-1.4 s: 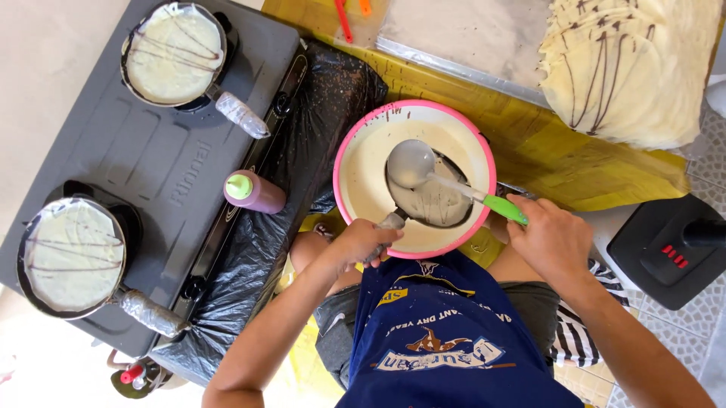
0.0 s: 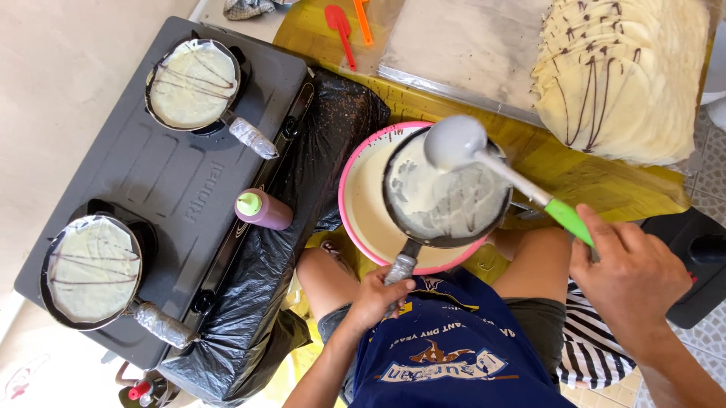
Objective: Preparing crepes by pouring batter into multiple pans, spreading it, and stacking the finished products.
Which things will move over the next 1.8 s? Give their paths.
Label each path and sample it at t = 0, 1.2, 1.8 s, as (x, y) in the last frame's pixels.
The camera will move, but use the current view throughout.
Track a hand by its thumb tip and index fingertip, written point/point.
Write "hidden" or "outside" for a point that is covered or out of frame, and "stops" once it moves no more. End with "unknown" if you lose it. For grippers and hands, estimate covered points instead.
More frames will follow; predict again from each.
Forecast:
small black crepe pan with foil-wrapped handle: (446, 187) (418, 184) (355, 142)
metal ladle with green handle: (508, 176) (459, 247) (427, 241)
left hand: (410, 283)/(409, 281) (356, 247)/(352, 245) (286, 239)/(287, 239)
right hand: (593, 233)/(590, 205) (469, 262)/(475, 252) (129, 299)/(135, 308)

